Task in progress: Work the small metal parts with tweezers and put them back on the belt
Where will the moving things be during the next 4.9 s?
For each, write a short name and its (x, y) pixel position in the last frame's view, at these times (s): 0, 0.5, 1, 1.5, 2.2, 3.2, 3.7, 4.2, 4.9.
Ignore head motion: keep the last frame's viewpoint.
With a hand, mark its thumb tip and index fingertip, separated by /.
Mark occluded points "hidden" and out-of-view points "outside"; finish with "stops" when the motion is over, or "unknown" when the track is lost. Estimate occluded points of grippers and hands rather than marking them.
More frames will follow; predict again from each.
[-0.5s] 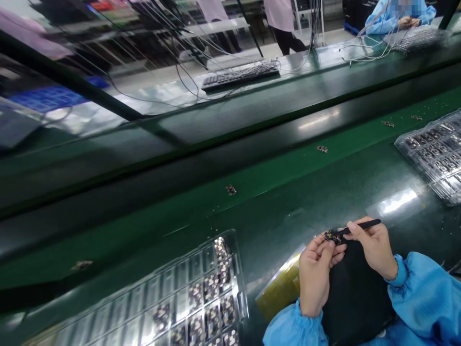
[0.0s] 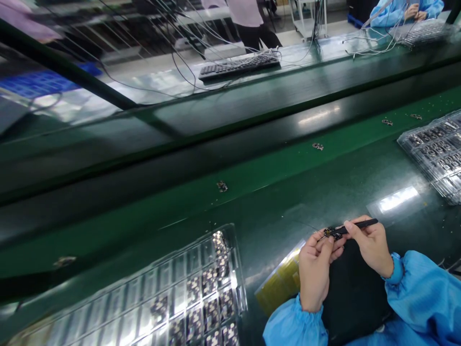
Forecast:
black tweezers: (356, 226) (356, 227) (363, 239) (357, 232) (355, 246) (358, 248) (355, 223) (357, 214) (361, 216)
small metal part: (332, 233) (332, 234) (328, 235) (238, 180) (182, 202) stops
small metal part: (318, 146) (318, 146) (318, 146) (318, 146) (318, 146) (318, 146) (318, 146) (326, 181) (338, 233)
left hand: (335, 236)/(330, 232) (333, 236)/(331, 233) (328, 237)/(327, 237) (243, 182)/(241, 179) (354, 311)/(356, 285) (355, 311)/(356, 285) (288, 199)/(282, 199) (262, 162)/(262, 170) (330, 233)/(324, 233)
right hand: (346, 223)/(347, 229) (346, 224)/(346, 229) (352, 242)/(351, 236) (349, 237)/(347, 228) (349, 260)/(351, 257) (347, 261)/(354, 257) (350, 223)/(352, 227) (350, 213)/(351, 216) (356, 215)/(356, 218)

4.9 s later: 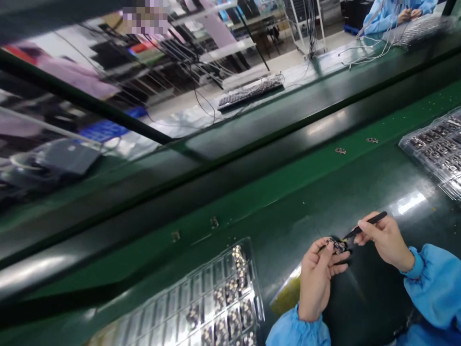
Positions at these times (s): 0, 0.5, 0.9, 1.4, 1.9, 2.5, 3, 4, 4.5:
black tweezers: (364, 225) (357, 229) (359, 228) (358, 230) (361, 236) (366, 234) (361, 241) (365, 262) (366, 261)
small metal part: (338, 245) (332, 247) (329, 247) (329, 247) (330, 247) (257, 213) (182, 232) stops
left hand: (336, 243)/(331, 243) (342, 246)/(338, 240) (342, 245)/(337, 239) (343, 246)/(338, 240) (337, 243)/(337, 241) (271, 207)/(273, 208) (332, 285)/(336, 279) (368, 327)/(370, 296) (369, 325)/(369, 296)
right hand: (359, 224)/(361, 226) (348, 228)/(352, 231) (349, 228)/(352, 231) (348, 229)/(351, 232) (349, 241)/(347, 240) (359, 237)/(356, 228) (353, 249)/(353, 247) (359, 277)/(362, 275) (359, 275)/(364, 272)

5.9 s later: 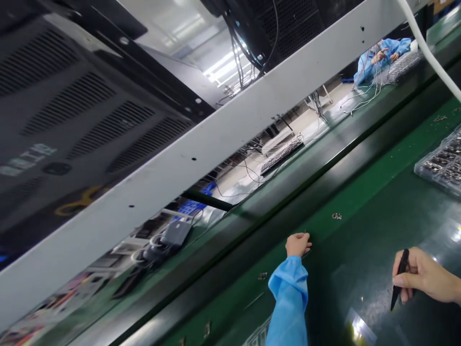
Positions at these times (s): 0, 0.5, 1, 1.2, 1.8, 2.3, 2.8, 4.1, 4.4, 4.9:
black tweezers: (399, 279) (401, 266) (394, 267) (393, 267) (393, 269) (393, 268) (394, 271) (396, 293) stops
small metal part: hidden (335, 268) (378, 285) (378, 283) (379, 282) (379, 282) (380, 283) (369, 289) (373, 289) (368, 288)
left hand: (307, 231)/(307, 233) (339, 272)/(337, 271) (382, 291)/(377, 282) (383, 290)/(377, 280) (384, 288)/(379, 279) (384, 288)/(380, 280) (376, 284)/(379, 282) (371, 304)/(371, 288) (364, 301)/(357, 281) (370, 294)/(373, 297)
right hand: (391, 282)/(397, 279) (394, 266)/(397, 269) (385, 267)/(388, 267) (383, 268)/(388, 269) (383, 270)/(388, 270) (383, 269)/(388, 270) (384, 271)/(388, 273) (375, 274)/(381, 295) (377, 293)/(389, 300) (375, 292)/(390, 309)

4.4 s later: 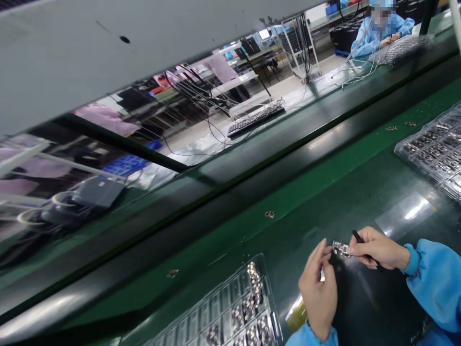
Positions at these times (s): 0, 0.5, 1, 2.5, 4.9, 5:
black tweezers: (364, 246) (362, 248) (364, 239) (360, 235) (371, 245) (373, 250)
small metal part: (341, 249) (336, 249) (341, 246) (267, 220) stops
left hand: (332, 257)/(327, 242) (339, 250)/(340, 254) (333, 241)/(340, 241) (258, 201)/(256, 201) outside/(358, 341) outside
right hand: (346, 249)/(355, 256) (344, 249)/(354, 263) (345, 240)/(355, 255) (347, 241)/(349, 242) (360, 253)/(363, 253) (364, 261)/(367, 261)

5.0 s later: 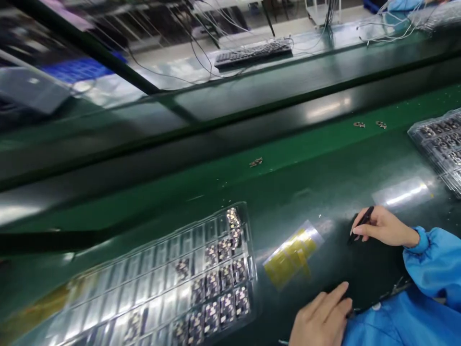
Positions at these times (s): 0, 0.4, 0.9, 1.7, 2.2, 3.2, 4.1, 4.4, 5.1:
black tweezers: (362, 223) (359, 236) (359, 237) (361, 209) (357, 213) (357, 214) (358, 214) (358, 214) (359, 203)
small metal part: hidden hidden hidden (332, 224) (333, 223) (335, 224) (335, 224) (335, 225) (299, 191)
left hand: (342, 321)/(356, 308) (352, 306)/(357, 303) (347, 305)/(355, 304) (337, 227)/(337, 221) (341, 228)/(341, 223) (339, 229)/(341, 224) (338, 229)/(341, 225) (337, 227)/(341, 226) (298, 191)/(301, 194)
right hand: (351, 231)/(351, 232) (351, 248)/(352, 248) (352, 251)/(353, 253) (357, 206)/(356, 210) (347, 211)/(348, 215) (347, 215)/(346, 217) (348, 214)/(347, 217) (347, 215)/(347, 217) (350, 206)/(347, 199)

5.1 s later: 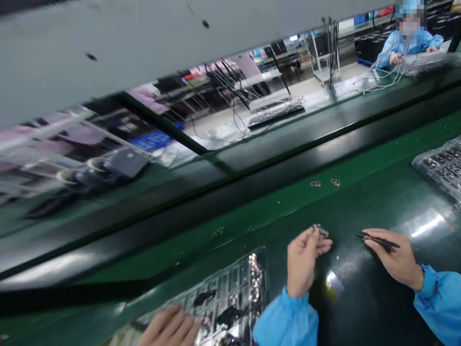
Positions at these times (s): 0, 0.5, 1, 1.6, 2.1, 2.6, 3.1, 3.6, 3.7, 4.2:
black tweezers: (378, 240) (380, 247) (377, 240) (383, 275) (383, 282) (398, 262) (379, 231) (372, 236) (376, 237) (372, 241)
small metal part: (321, 231) hidden hidden (259, 209) stops
small metal part: (316, 184) (311, 186) (288, 182) (323, 238) (386, 338) (386, 335) (369, 287) (354, 247) (352, 247) (343, 250)
left hand: (320, 230)/(322, 232) (309, 183)/(308, 182) (294, 176)/(296, 178) outside outside outside unknown
right hand: (370, 244)/(366, 236) (369, 254)/(366, 243) (370, 243)/(366, 237) (377, 289)/(379, 291) (379, 296)/(380, 298) (389, 273)/(390, 276) (376, 227)/(376, 230) (368, 234)/(369, 237) (367, 236)/(368, 239) (365, 238)/(365, 242)

